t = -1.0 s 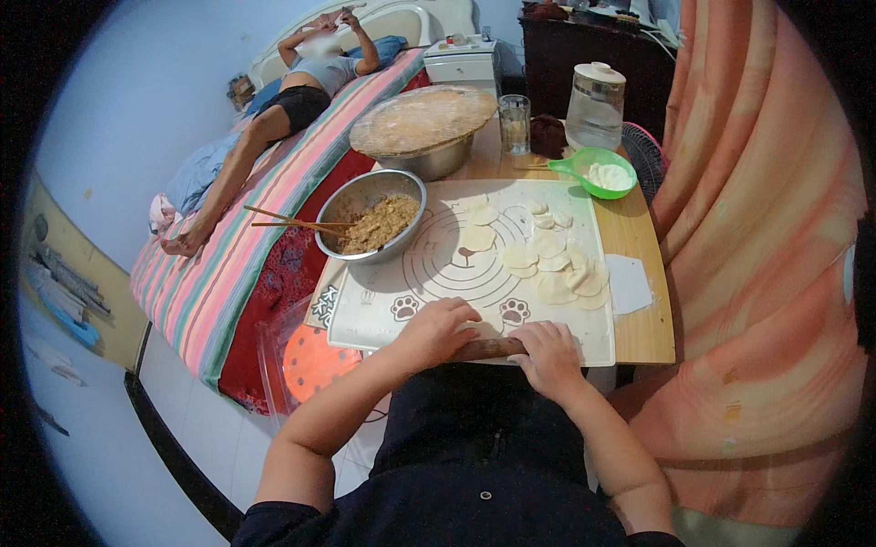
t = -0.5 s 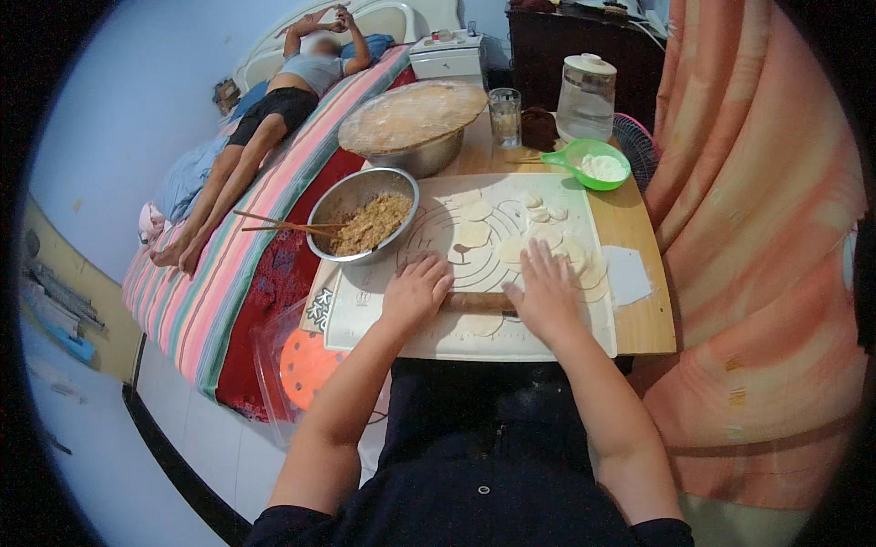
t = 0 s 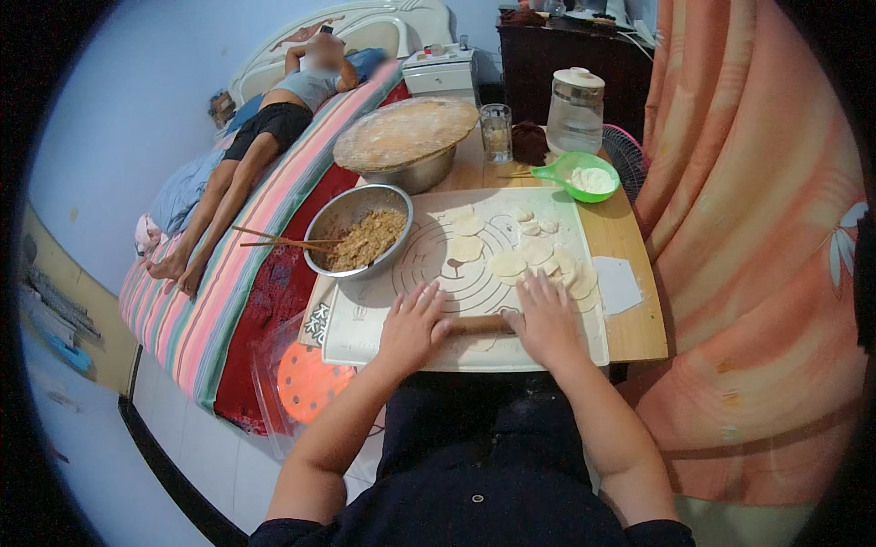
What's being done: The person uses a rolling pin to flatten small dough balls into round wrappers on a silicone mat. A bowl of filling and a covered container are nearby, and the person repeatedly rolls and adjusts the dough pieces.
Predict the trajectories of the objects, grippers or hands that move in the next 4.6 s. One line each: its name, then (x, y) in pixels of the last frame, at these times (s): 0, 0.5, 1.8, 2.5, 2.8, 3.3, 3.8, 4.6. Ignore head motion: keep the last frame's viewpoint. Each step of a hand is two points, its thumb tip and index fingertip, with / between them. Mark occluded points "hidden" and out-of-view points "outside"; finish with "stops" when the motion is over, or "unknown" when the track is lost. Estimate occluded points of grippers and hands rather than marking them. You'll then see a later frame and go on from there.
wooden rolling pin: (478, 324) (489, 344) (489, 312) (494, 304) (496, 300) (490, 291) (476, 332) (496, 338)
round dough wrapper: (479, 341) (484, 323) (496, 256) stops
left hand: (449, 330)/(442, 296) (477, 326)/(478, 315) (449, 265)/(443, 258) (455, 316)/(458, 295) (460, 319)/(464, 309) (454, 345)/(459, 320) (445, 337)/(434, 306) (484, 329)/(488, 324)
right hand: (508, 323)/(524, 285) (528, 347)/(522, 320) (546, 326)/(547, 301) (546, 326)/(549, 300) (550, 323)/(553, 298) (541, 323)/(548, 299) (513, 341)/(524, 301) (522, 350)/(523, 325)

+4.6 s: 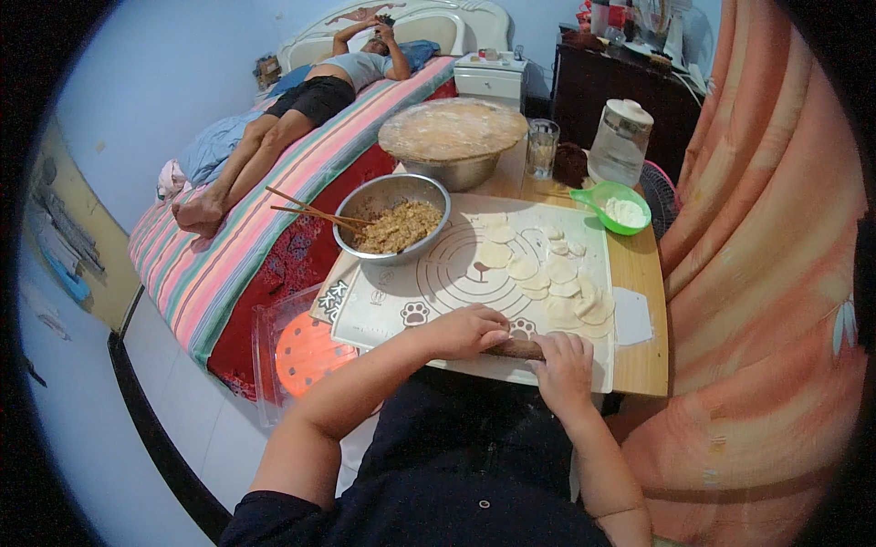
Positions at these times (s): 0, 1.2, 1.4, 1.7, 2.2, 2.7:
wooden rolling pin: (509, 347) (498, 372) (506, 356) (496, 320) (497, 352) (492, 365)
small round dough piece: hidden (507, 342) (508, 340) (508, 340) (507, 329) (507, 319)
left hand: (499, 337)/(503, 333) (487, 343)/(497, 332) (467, 338)/(474, 319) (463, 309)/(460, 290) (516, 364)/(530, 341) (517, 325)/(521, 321)
right hand: (532, 365)/(538, 340) (534, 392)/(541, 368) (537, 375)/(545, 352) (527, 314)/(536, 282) (534, 368)/(540, 342) (532, 383)/(537, 358)

